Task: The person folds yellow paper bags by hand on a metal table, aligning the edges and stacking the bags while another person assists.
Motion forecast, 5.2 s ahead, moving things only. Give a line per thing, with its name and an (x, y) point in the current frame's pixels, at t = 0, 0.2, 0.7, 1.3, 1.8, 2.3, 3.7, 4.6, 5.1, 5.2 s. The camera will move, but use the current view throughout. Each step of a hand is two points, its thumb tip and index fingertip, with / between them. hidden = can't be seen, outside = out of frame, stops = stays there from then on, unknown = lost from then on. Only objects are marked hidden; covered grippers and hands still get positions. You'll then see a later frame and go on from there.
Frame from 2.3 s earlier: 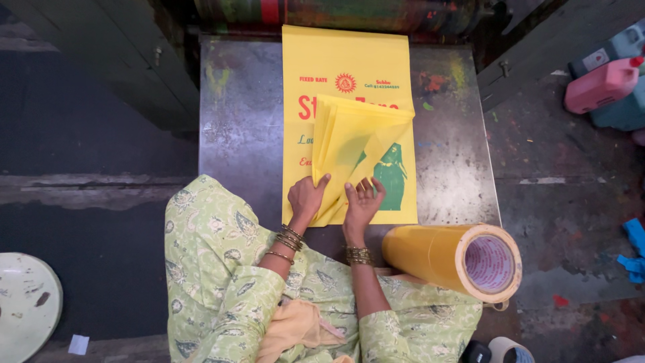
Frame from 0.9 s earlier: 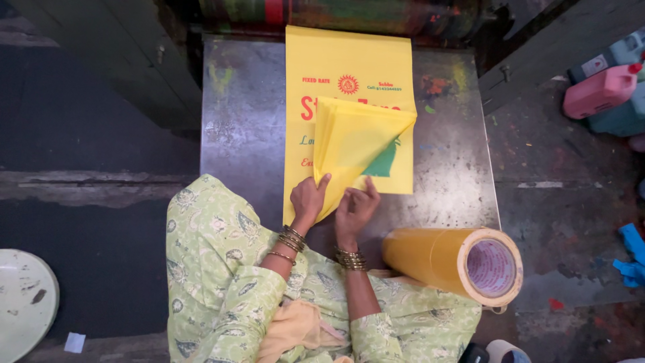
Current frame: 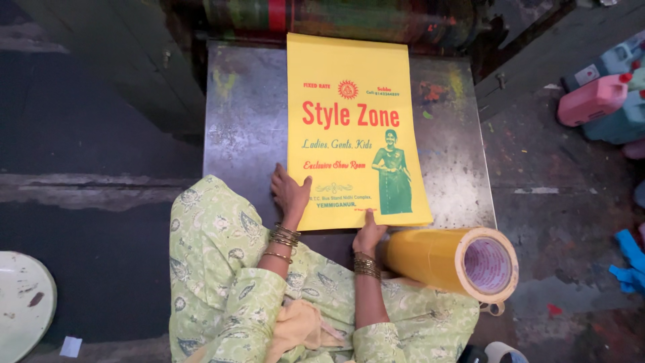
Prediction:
stack of yellow printed bags: (353, 131) (353, 130) (320, 145) (278, 159) (268, 158) (303, 82) (355, 145) (346, 150) stops
left hand: (311, 179)/(277, 165) (309, 179)/(287, 176) (297, 192)/(277, 183) (192, 135)/(173, 146) (174, 143)/(173, 144) (175, 120)/(151, 95) (287, 142)/(282, 134) (307, 172)/(296, 148) (310, 177)/(285, 146) (308, 174)/(282, 146)
right hand: (370, 209)/(379, 203) (371, 207)/(384, 202) (355, 224)/(354, 215) (364, 195)/(371, 192) (354, 188)/(358, 187) (414, 165)/(429, 158) (295, 237)/(308, 182) (361, 200)/(337, 184) (348, 198)/(332, 182) (343, 198)/(323, 181)

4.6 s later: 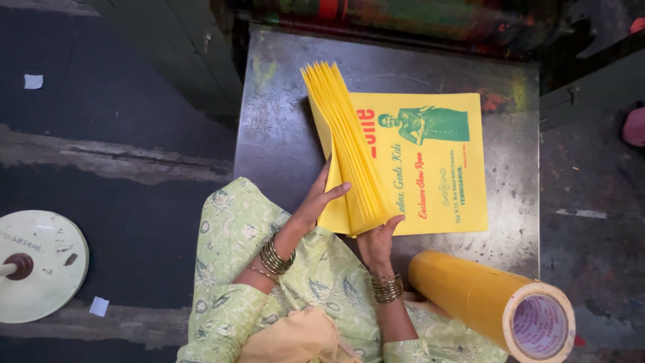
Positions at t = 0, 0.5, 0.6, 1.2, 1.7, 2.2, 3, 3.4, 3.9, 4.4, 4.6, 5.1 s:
left hand: (349, 185)/(338, 153) (350, 190)/(325, 149) (349, 186)/(322, 148) (350, 189)/(321, 149) (348, 189)/(319, 150) (347, 188)/(319, 151) (350, 187)/(321, 149) (350, 188)/(321, 149) (350, 187)/(321, 148) (328, 184)/(322, 149) (318, 184)/(318, 153) (317, 171)/(320, 156)
right hand: (401, 217)/(375, 194) (388, 214)/(370, 191) (383, 214)/(362, 189) (371, 211)/(362, 198) (352, 220)/(356, 204) (370, 215)/(377, 206) (358, 217)/(366, 201) (356, 217)/(356, 205) (351, 218)/(357, 203) (362, 219)/(356, 210) (337, 224)/(344, 208) (325, 225)/(340, 206)

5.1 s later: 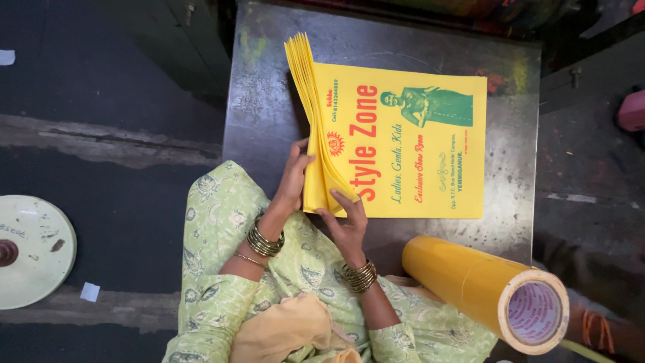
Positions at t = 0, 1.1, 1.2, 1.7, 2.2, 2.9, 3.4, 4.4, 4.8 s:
left hand: (311, 156)/(314, 140) (307, 147)/(318, 138) (307, 148)/(317, 139) (309, 148)/(319, 138) (312, 147)/(320, 137) (321, 147)/(316, 136) (313, 143)/(315, 137) stops
right hand: (319, 211)/(334, 192) (331, 208)/(346, 187) (332, 206)/(344, 187) (347, 201)/(345, 187) (353, 202)/(364, 193) (326, 207)/(337, 191) (344, 202)/(355, 193) (334, 203)/(339, 189) (334, 203)/(330, 192)

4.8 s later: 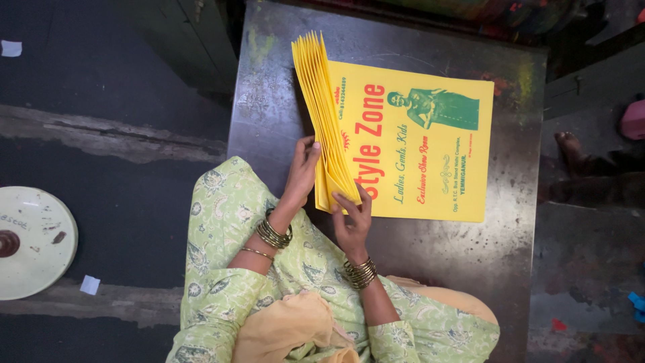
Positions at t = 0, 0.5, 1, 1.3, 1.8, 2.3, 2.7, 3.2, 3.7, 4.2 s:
stack of yellow printed bags: (393, 138) (392, 138) (399, 140) (399, 140) (393, 142) (373, 136) (379, 143) (391, 137) (404, 130) (414, 134)
left hand: (317, 144)/(318, 139) (316, 144)/(318, 138) (318, 142)/(321, 137) (318, 139)/(314, 133) (304, 153)/(286, 123) (264, 136)/(258, 114) (287, 130)/(267, 117) (299, 111)/(282, 92) (290, 119)/(283, 94) (295, 112)/(283, 88)
right hand: (339, 205)/(336, 193) (338, 204)/(340, 192) (321, 217)/(337, 194) (335, 206)/(334, 192) (367, 198)/(382, 180) (439, 198)/(466, 188) (451, 205)/(474, 206) (453, 203)/(470, 202) (491, 212)/(519, 211) (508, 213)/(526, 211)

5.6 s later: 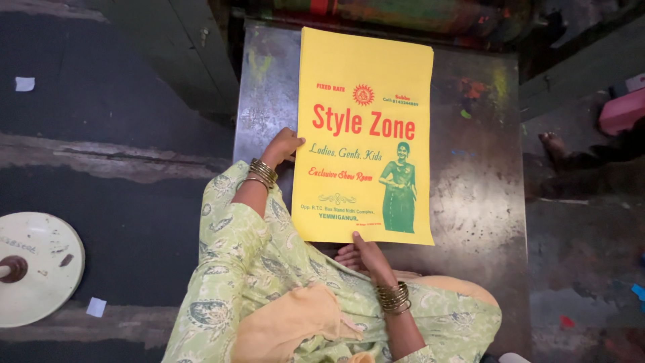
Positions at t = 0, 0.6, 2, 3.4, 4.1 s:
stack of yellow printed bags: (364, 136) (353, 141) (350, 143) (358, 139) (357, 138)
single yellow printed bag: (364, 134) (373, 138) (388, 134) (361, 138) (358, 136)
left hand: (305, 137)/(301, 139) (294, 132)/(294, 133) (296, 137)/(284, 117) (295, 133)/(296, 132) (291, 133)/(290, 129)
right hand: (357, 232)/(343, 253) (396, 227)/(398, 221) (383, 220)/(385, 214) (387, 225)/(394, 219) (390, 227)/(405, 220)

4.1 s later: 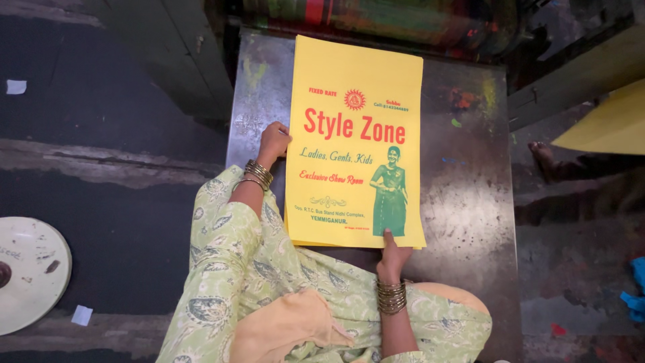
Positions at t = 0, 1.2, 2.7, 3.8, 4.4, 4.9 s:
stack of yellow printed bags: (354, 143) (368, 140) (384, 127) (381, 119) stops
single yellow printed bag: (355, 141) (368, 138) (384, 126) (381, 118) stops
long yellow tape roll: hidden (534, 173) (525, 257) (444, 273) (435, 267) (438, 273)
metal scissors: hidden hidden (484, 215) (488, 216) (484, 239) (484, 239)
left hand: (289, 137)/(288, 133) (307, 138)/(304, 130) (320, 150)/(318, 112) (363, 197)/(369, 145) (396, 272)/(410, 218) (394, 275)/(412, 220)
right hand: (386, 231)/(400, 224) (442, 226)/(444, 221) (535, 273)/(572, 273) (460, 227)/(483, 216) (473, 279)/(489, 257) (431, 294)/(460, 287)

